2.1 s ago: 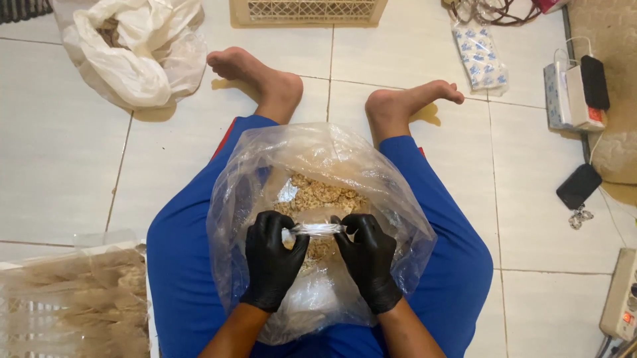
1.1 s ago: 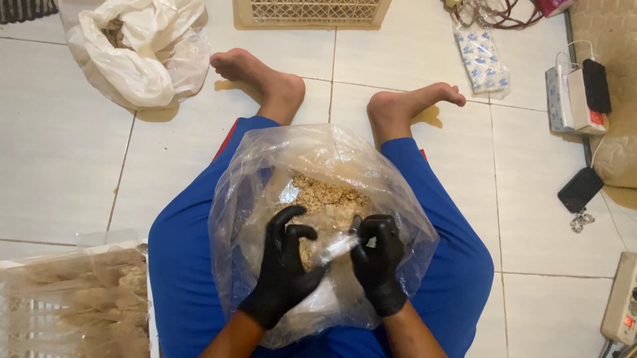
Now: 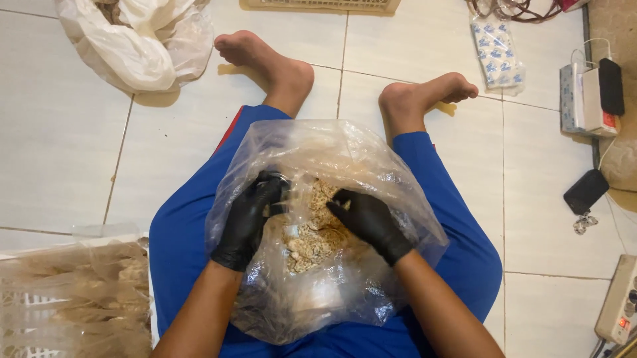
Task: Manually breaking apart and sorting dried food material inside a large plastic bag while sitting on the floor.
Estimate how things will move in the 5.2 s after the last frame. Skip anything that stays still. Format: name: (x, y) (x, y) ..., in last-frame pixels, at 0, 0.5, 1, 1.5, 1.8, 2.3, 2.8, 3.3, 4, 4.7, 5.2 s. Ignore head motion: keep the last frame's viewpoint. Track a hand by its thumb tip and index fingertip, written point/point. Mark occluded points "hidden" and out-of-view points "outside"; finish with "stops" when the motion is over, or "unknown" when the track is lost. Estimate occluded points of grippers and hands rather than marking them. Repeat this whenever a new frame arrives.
small clear plastic pouch: (289, 197) (300, 199) (308, 205) (296, 196) (294, 194) (300, 200) (302, 204) (308, 210) (311, 212) (308, 204) (291, 194)
round pale cracker: hidden hidden (335, 211) (283, 188) (280, 188) (289, 193) (292, 197) (299, 204) hidden hidden hidden
left hand: (276, 184)/(276, 180) (287, 188)/(287, 182) (298, 198)/(299, 191) (297, 197)/(287, 177) (292, 196)/(286, 183) (296, 203)/(292, 189) (298, 206)/(295, 194) (307, 212)/(300, 196) (318, 218)/(307, 200) (313, 209)/(304, 190) (294, 197)/(286, 180)
right hand: (330, 204)/(339, 203) (315, 225)/(323, 216) (343, 217)/(350, 208) (339, 202)/(337, 199) (333, 251)/(334, 236) (341, 227)/(344, 211) (345, 219)/(353, 213) (350, 222)/(354, 217) (344, 225)/(349, 212) (341, 206)/(336, 212) (311, 248)/(311, 226)

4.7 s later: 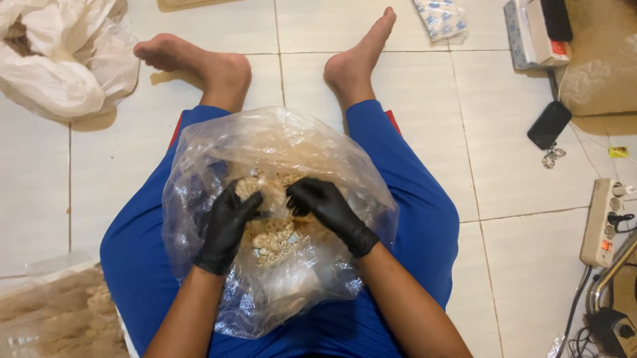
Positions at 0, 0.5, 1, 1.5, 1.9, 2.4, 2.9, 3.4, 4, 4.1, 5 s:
small clear plastic pouch: (259, 192) (239, 186) (248, 190) (254, 196) (228, 186) (238, 189) (250, 195) (261, 204) (234, 187) (236, 188) (252, 197)
round pale cracker: hidden hidden hidden hidden hidden hidden (285, 189) (282, 202) hidden hidden hidden
left hand: (263, 196)/(253, 179) (242, 187)/(233, 172) (250, 193)/(244, 175) (266, 202)/(258, 181) (239, 188)/(219, 166) (243, 190)/(232, 173) (250, 200)/(245, 184) (264, 210)/(259, 188) (235, 191)/(227, 172) (235, 192)/(227, 175) (259, 202)/(250, 181)
right hand: (291, 188)/(290, 194) (281, 234)/(278, 214) (301, 186)/(309, 185) (282, 193)/(285, 190) (286, 187)/(293, 162) (292, 185)/(295, 177) (293, 198)/(291, 187) (292, 205)/(294, 191) (281, 205)/(281, 193) (280, 239)/(282, 204) (300, 187)/(303, 179)

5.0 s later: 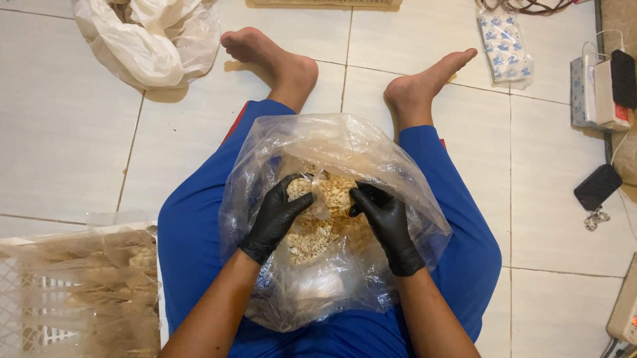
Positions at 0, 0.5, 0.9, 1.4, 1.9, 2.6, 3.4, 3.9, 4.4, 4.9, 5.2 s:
small clear plastic pouch: (308, 193) (308, 193) (313, 196) (294, 190) (280, 178) (298, 190) (307, 196) (291, 183) (298, 187) (304, 201) (305, 203)
round pale cracker: hidden hidden hidden hidden hidden (344, 206) (330, 199) hidden hidden hidden hidden
round golden-brown cracker: hidden hidden hidden hidden hidden hidden hidden hidden (342, 205) (357, 200) (339, 203)
left hand: (314, 199)/(308, 178) (316, 200)/(311, 181) (319, 202)/(317, 182) (306, 190)/(298, 173) (285, 172)/(274, 160) (309, 189)/(296, 172) (322, 204)/(313, 185) (302, 179)/(288, 160) (315, 192)/(300, 170) (317, 215)/(309, 188) (321, 216)/(314, 187)
right hand: (353, 193)/(356, 186) (349, 192)/(352, 187) (340, 207)/(347, 206) (341, 186)/(337, 188) (305, 220)/(293, 199) (355, 202)/(363, 195) (324, 215)/(340, 226) (341, 188)/(339, 189) (339, 204)/(342, 199) (374, 203)/(380, 197) (352, 209)/(352, 201)

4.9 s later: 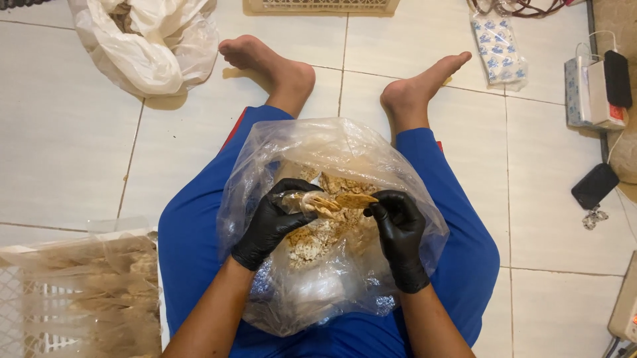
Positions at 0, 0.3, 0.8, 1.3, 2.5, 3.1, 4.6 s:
small clear plastic pouch: (304, 203) (305, 205) (303, 198) (308, 207) (312, 204) (296, 186) (323, 216)
round golden-brown cracker: (356, 201) (338, 205) (360, 203) (328, 210) hidden hidden hidden
left hand: (316, 217)/(308, 189) (320, 218)/(313, 189) (315, 208)/(305, 181) (319, 216)/(317, 189) (316, 205)/(307, 180) (317, 196)/(296, 167) (304, 189)/(316, 189)
right hand: (373, 204)/(378, 197) (351, 210)/(351, 203) (378, 204)/(378, 199) (330, 217)/(335, 209) (349, 192)/(347, 198) (318, 223)/(320, 215) (343, 210)/(363, 214)

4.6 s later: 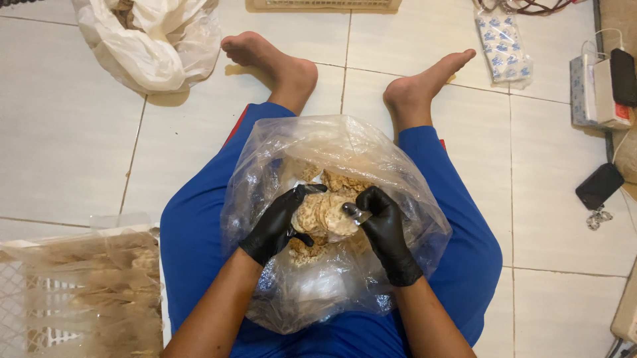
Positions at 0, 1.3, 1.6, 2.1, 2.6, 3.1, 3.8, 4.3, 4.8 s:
small clear plastic pouch: (325, 214) (331, 214) (318, 200) (325, 205) (331, 224) (327, 224) (327, 217) (324, 215) (342, 248)
left hand: (306, 187)/(319, 187) (317, 211)/(321, 187) (310, 204)/(310, 171) (312, 207)/(312, 174) (317, 215)/(322, 192) (305, 221)/(317, 196) (310, 222)/(319, 192) (309, 223)/(314, 192) (360, 265)/(349, 228)
right hand: (345, 208)/(366, 212) (380, 211)/(390, 203) (346, 216)/(366, 190) (365, 209)/(364, 187) (387, 234)/(412, 230) (409, 223)/(431, 223) (377, 239)/(377, 210) (385, 242)/(382, 224) (366, 243)/(359, 233)

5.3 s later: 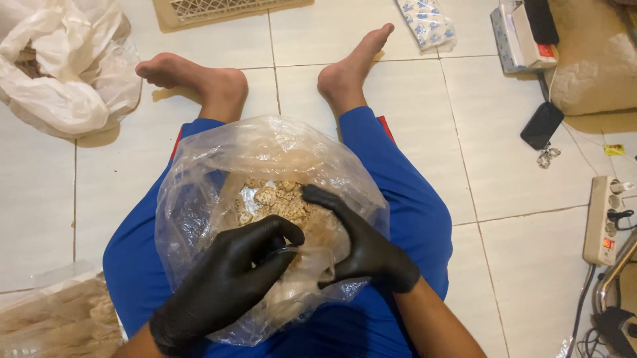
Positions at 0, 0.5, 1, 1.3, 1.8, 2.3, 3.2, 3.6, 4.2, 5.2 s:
small clear plastic pouch: (311, 259) (279, 257) (285, 262) (282, 254) (293, 288) (294, 297) (289, 247) (285, 256) (293, 285) (278, 263)
left hand: (288, 259)/(301, 250) (250, 194)/(244, 191) (277, 220)/(264, 220) (272, 205)/(262, 212) (248, 261)/(284, 212) (254, 262)/(269, 254) (274, 235)/(233, 215) (286, 256)/(280, 254) (279, 278)/(277, 245) (261, 216)/(262, 219)
right hand: (319, 292)/(300, 198) (279, 281)/(265, 237) (287, 280)/(277, 232) (286, 276)/(274, 232) (314, 310)/(280, 278) (315, 316)/(280, 292) (292, 271)/(288, 232) (284, 292)/(277, 244) (315, 308)/(275, 282) (272, 288)/(271, 258)

